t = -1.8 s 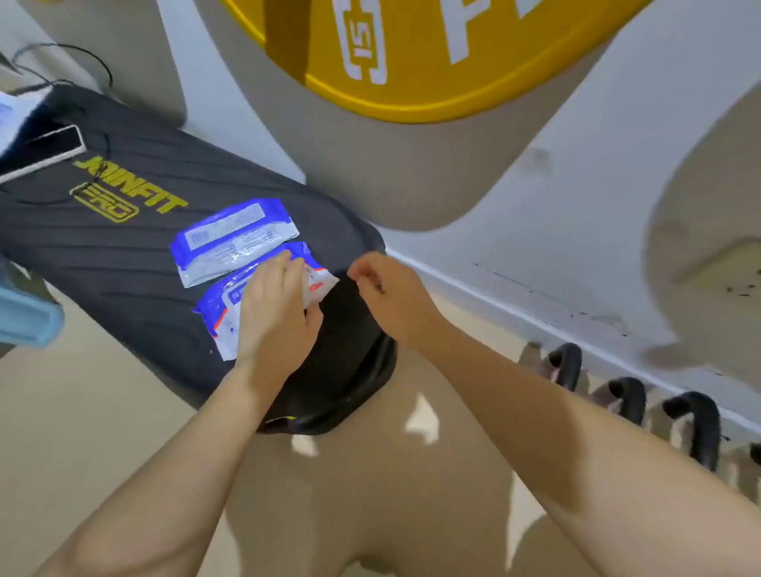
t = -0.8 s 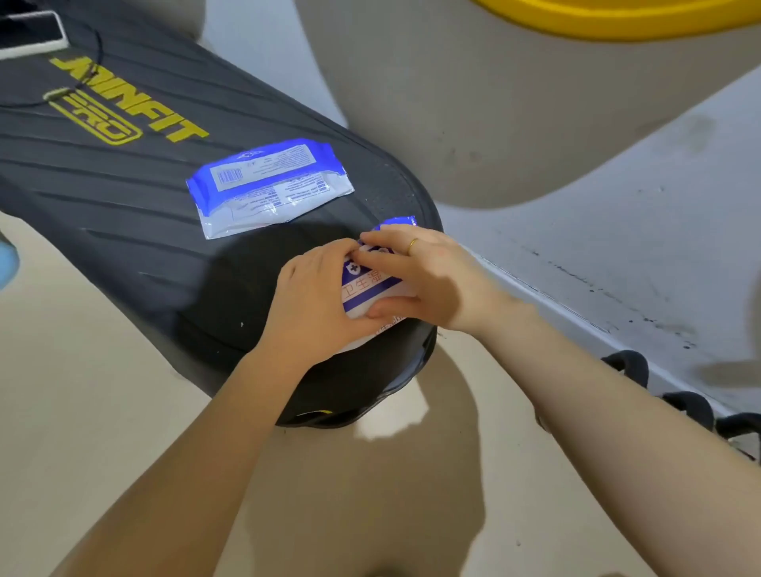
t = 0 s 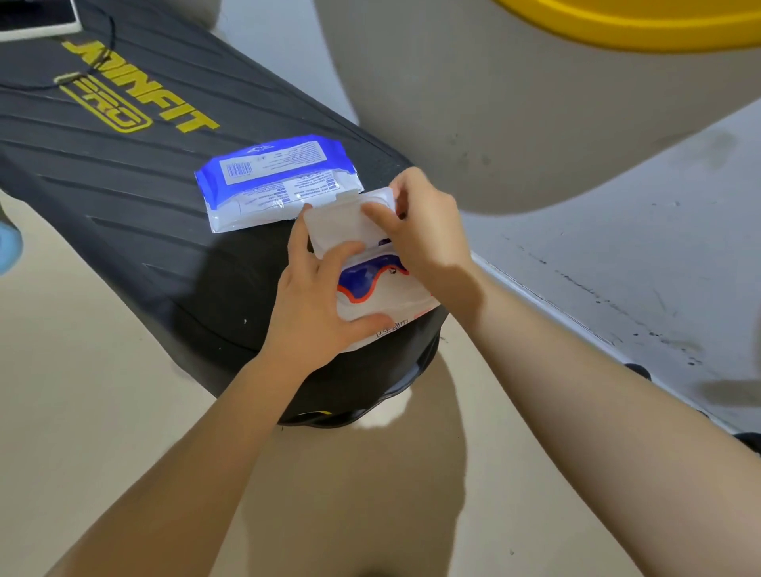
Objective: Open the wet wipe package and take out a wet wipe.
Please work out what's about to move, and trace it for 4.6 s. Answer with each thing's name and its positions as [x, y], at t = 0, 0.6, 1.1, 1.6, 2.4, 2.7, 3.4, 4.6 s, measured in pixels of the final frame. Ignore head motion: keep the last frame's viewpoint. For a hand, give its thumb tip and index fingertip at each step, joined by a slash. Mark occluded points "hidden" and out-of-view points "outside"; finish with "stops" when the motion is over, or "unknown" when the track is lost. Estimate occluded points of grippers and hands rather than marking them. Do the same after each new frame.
blue and white wet wipe pack: [373, 283] [356, 250] [350, 241] [298, 221] stops
blue and white wet wipe pack: [278, 182] [278, 182] [280, 180] [341, 171] [371, 240] [370, 239] [377, 242] [375, 246]
left hand: [394, 310]/[357, 235] [339, 263]/[335, 244] [284, 181]/[281, 157] [327, 177]/[332, 157] [393, 266]/[361, 204] [391, 260]/[340, 172] [387, 258]/[366, 209] [390, 269]/[374, 215]
right hand: [367, 198]/[388, 204] [365, 280]/[359, 246] [393, 254]/[364, 232] [438, 161]/[428, 156] [398, 268]/[388, 232] [392, 186]/[395, 203] [402, 228]/[399, 234] [390, 228]/[391, 234]

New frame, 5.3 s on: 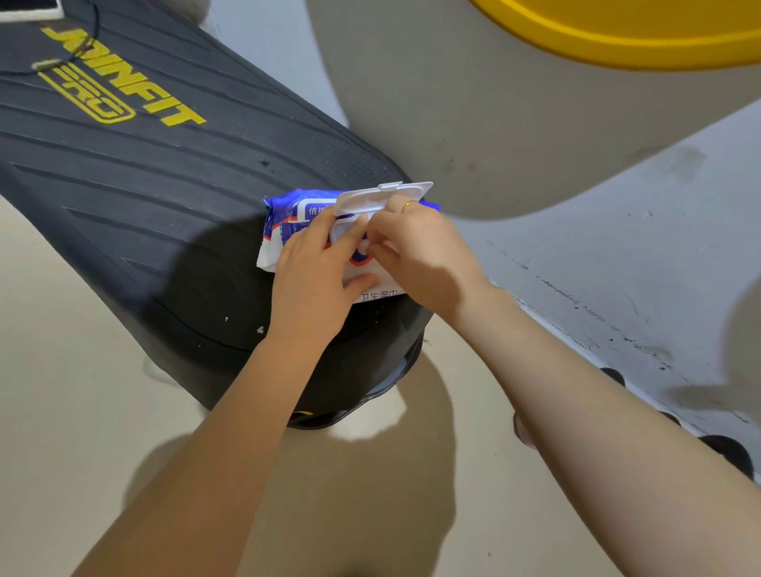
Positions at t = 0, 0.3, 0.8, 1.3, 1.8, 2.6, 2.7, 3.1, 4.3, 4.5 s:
blue and white wet wipe pack: [360, 247] [364, 246] [366, 244] [367, 236] [366, 232] [372, 206] [367, 207] [364, 207] [370, 212] [369, 224]
white wet wipe: hidden [387, 244] [394, 237] [393, 229] [391, 224] [461, 243] [454, 237] [415, 206] [452, 201] [458, 200]
left hand: [371, 268]/[360, 214] [375, 273]/[362, 225] [375, 272]/[360, 250] [366, 252]/[354, 226] [362, 248]/[356, 219] [363, 251]/[360, 190] [350, 265]/[355, 216] [358, 229]/[333, 166] [370, 191]/[371, 185] [372, 231]/[374, 209]
right hand: [372, 234]/[374, 241] [396, 246]/[387, 239] [411, 229]/[409, 238] [408, 224]/[407, 227] [395, 206]/[408, 234] [470, 190]/[462, 203] [441, 205]/[450, 199] [390, 227]/[393, 175] [406, 233]/[373, 237] [464, 201]/[451, 192]

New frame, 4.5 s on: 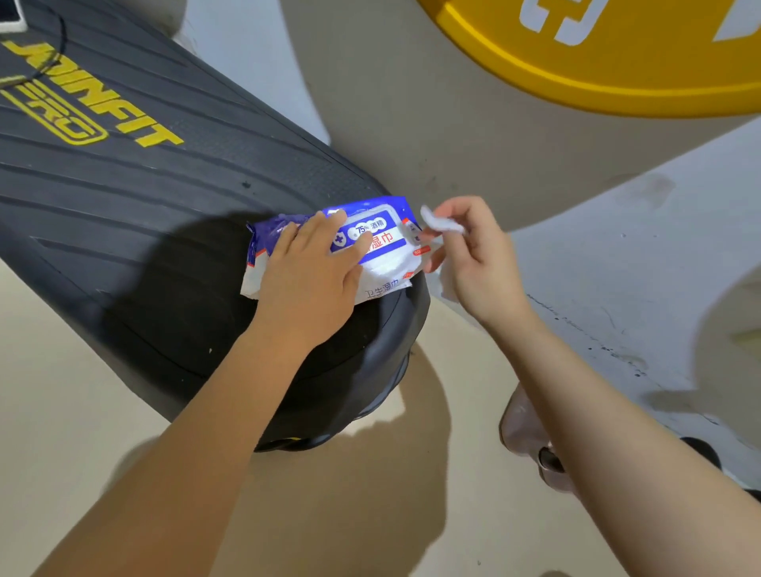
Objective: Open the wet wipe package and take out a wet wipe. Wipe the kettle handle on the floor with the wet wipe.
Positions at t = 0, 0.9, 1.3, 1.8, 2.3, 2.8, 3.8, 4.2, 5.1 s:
blue and white wet wipe pack: [354, 247] [412, 239] [412, 239] [412, 239] [412, 239] [412, 239] hidden hidden hidden
white wet wipe: [442, 228] [611, 432] [612, 434] [615, 435] [638, 458] [648, 461] [584, 421] [595, 395] [586, 399]
white wet wipe: hidden hidden hidden hidden hidden [530, 424] [552, 456] [562, 442] [557, 446]
left hand: [357, 259]/[358, 234] [597, 421]/[595, 427] [608, 420]/[603, 416] [611, 425]/[595, 423] [650, 460]/[646, 450] [526, 396]/[546, 407] [588, 459]/[587, 445] [580, 467]/[573, 451] [588, 471]/[566, 447]
right hand: [448, 229]/[435, 222] [631, 431]/[604, 410] [626, 437]/[602, 422] [635, 418]/[620, 412] [616, 451]/[629, 450] [700, 475]/[675, 468] [578, 418]/[572, 419] [580, 417]/[563, 410] [587, 379]/[592, 398]

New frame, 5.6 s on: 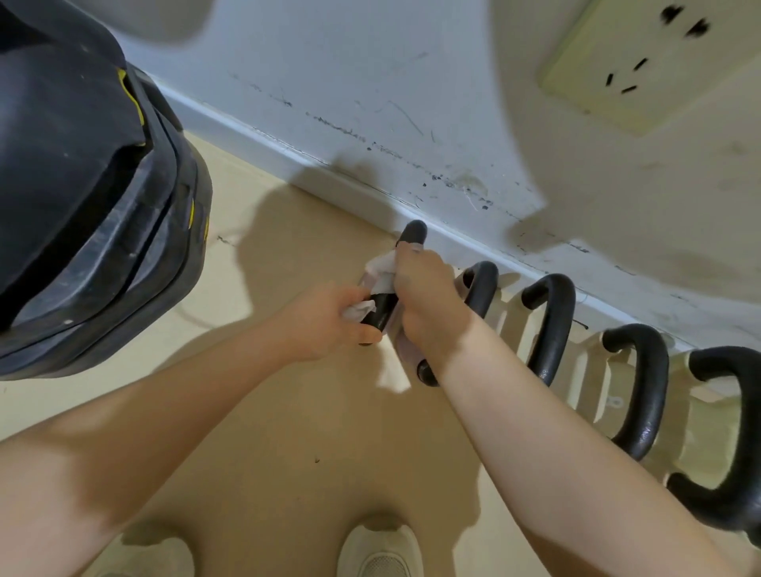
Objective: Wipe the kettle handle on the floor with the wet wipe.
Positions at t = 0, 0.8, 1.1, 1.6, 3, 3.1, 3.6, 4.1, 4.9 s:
white wet wipe: [384, 268] [350, 315] [346, 310] [358, 300] [414, 208] [385, 253] [380, 284] [411, 329] [480, 284]
white wet wipe: [358, 312] [257, 348] [269, 343] [282, 345] [365, 312] [364, 314] [314, 326] [325, 351] [393, 389]
left hand: [391, 339]/[390, 319] [310, 302]/[311, 282] [297, 286]/[314, 299] [291, 282]/[317, 299] [391, 322]/[389, 305] [386, 320]/[383, 307] [365, 320]/[352, 284] [374, 297]/[367, 325] [444, 360]/[445, 361]
right hand: [396, 244]/[376, 254] [347, 325]/[363, 322] [371, 294]/[381, 284] [361, 326]/[365, 327] [424, 215]/[417, 226] [402, 243]/[393, 253] [372, 280]/[373, 278] [418, 330]/[395, 332] [477, 349]/[439, 325]

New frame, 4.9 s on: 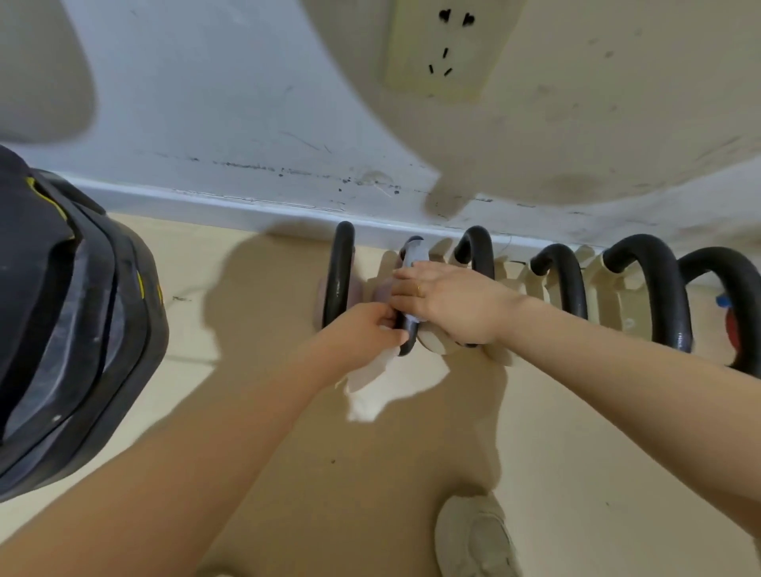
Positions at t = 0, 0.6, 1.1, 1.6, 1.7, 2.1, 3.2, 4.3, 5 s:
white wet wipe: [413, 257] [406, 285] [411, 285] [411, 252] [407, 258] [402, 274] [394, 335] [388, 333] [407, 305]
white wet wipe: [370, 370] [371, 366] [374, 371] [367, 366] [366, 366] [371, 371] [330, 378] [333, 369] [368, 379]
left hand: [403, 329]/[405, 331] [408, 323]/[400, 333] [409, 328]/[401, 328] [411, 334]/[412, 319] [411, 333]/[413, 319] [411, 333]/[413, 319] [353, 321]/[369, 335] [357, 319]/[369, 325] [404, 338]/[409, 318]
right hand: [429, 312]/[392, 303] [419, 299]/[403, 274] [394, 253]/[404, 284] [409, 248]/[412, 248] [407, 237]/[402, 249] [409, 269]/[403, 281] [394, 340]/[404, 318] [418, 362]/[396, 342] [413, 301]/[411, 284]

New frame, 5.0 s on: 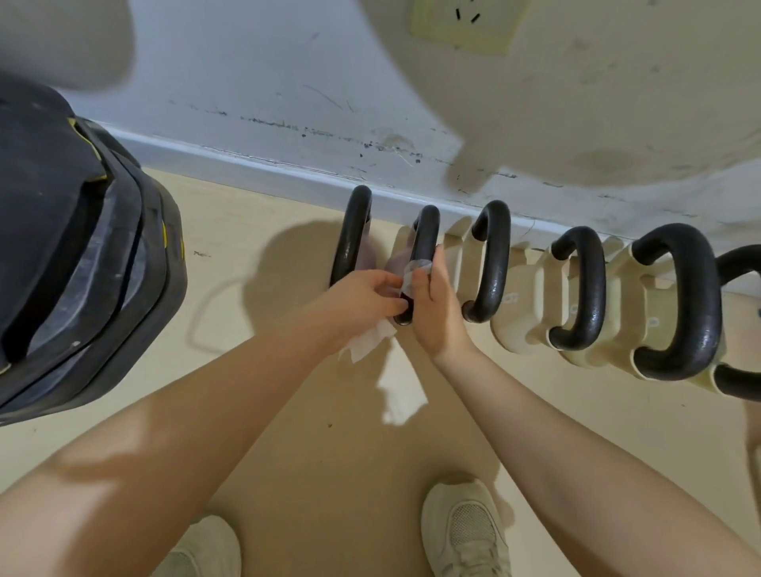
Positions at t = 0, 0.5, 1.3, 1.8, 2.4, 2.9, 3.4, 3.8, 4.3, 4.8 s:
white wet wipe: [416, 274] [424, 228] [412, 248] [404, 260] [513, 281] [505, 267] [482, 239] [482, 222] [482, 225] [478, 211]
white wet wipe: [369, 340] [380, 330] [378, 332] [354, 297] [396, 295] [455, 318] [459, 323] [467, 330] [455, 333] [461, 334]
left hand: [408, 303]/[416, 285] [420, 297]/[415, 288] [416, 301]/[410, 297] [390, 251]/[384, 234] [440, 245]/[444, 243] [505, 271]/[499, 256] [499, 270]/[500, 263] [492, 269]/[500, 252] [495, 272]/[493, 254] [494, 273]/[491, 254]
right hand: [422, 269]/[423, 254] [420, 225]/[429, 211] [405, 232]/[399, 270] [406, 294]/[403, 296] [550, 267]/[520, 265] [542, 255]/[492, 258] [497, 228]/[483, 250] [498, 202]/[493, 221] [487, 209]/[483, 231] [483, 191]/[462, 196]

